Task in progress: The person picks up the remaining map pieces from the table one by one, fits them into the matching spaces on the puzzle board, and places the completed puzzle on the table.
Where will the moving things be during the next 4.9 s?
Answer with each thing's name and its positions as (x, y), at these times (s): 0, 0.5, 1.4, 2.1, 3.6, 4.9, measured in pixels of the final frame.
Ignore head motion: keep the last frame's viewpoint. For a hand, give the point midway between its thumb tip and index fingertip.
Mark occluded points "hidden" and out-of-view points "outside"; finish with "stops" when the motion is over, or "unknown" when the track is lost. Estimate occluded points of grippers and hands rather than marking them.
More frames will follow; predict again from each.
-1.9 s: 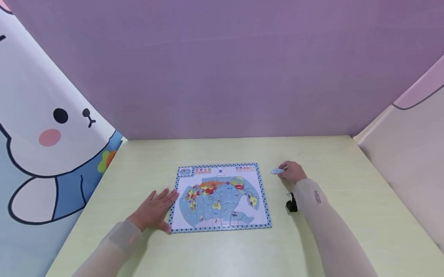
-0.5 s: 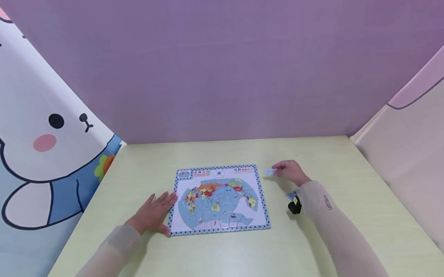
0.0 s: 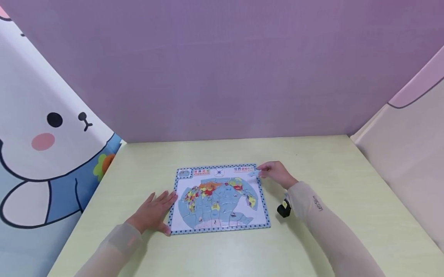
small light blue map puzzle piece: (253, 175) (246, 174) (224, 175) (213, 173) (196, 181) (195, 181)
right hand: (257, 172) (250, 172) (225, 174) (214, 171) (197, 179) (194, 182)

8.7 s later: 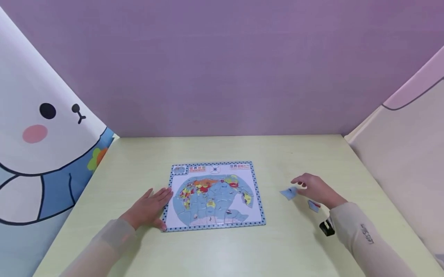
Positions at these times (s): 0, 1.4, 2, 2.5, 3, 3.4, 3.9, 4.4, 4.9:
large blue ocean puzzle piece: (289, 193) (288, 193) (288, 193) (284, 196) (279, 200) (278, 199) (272, 197) (259, 198) (251, 199)
right hand: (292, 188) (289, 193) (290, 194) (287, 194) (282, 193) (281, 193) (276, 191) (262, 190) (254, 191)

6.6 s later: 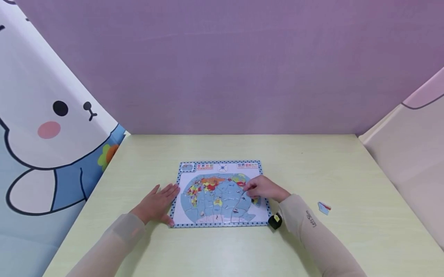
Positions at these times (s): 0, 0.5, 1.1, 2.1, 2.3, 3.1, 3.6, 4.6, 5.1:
right hand: (244, 193) (243, 194) (243, 195) (242, 195) (242, 195) (243, 195) (243, 194) (258, 197) (272, 198)

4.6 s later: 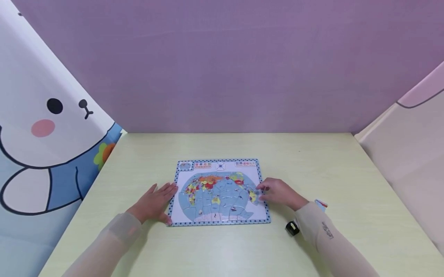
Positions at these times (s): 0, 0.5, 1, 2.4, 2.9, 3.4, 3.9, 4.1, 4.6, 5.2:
right hand: (256, 195) (271, 197) (287, 201) (322, 212) (324, 209) (322, 208) (322, 208) (321, 207) (320, 208) (318, 208)

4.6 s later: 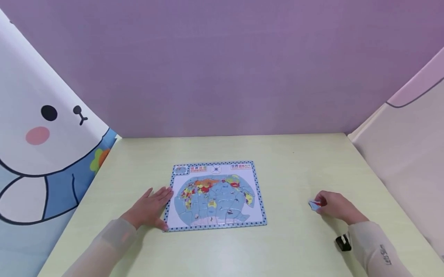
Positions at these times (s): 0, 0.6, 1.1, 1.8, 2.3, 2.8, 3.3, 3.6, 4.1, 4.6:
blue puzzle piece with red stripe: (314, 205) (312, 208) (298, 205) (285, 206) (280, 205) (275, 205) (272, 206) (269, 207) (264, 206) (259, 207)
right hand: (316, 208) (313, 209) (301, 205) (288, 206) (282, 205) (277, 205) (274, 205) (270, 206) (265, 205) (260, 206)

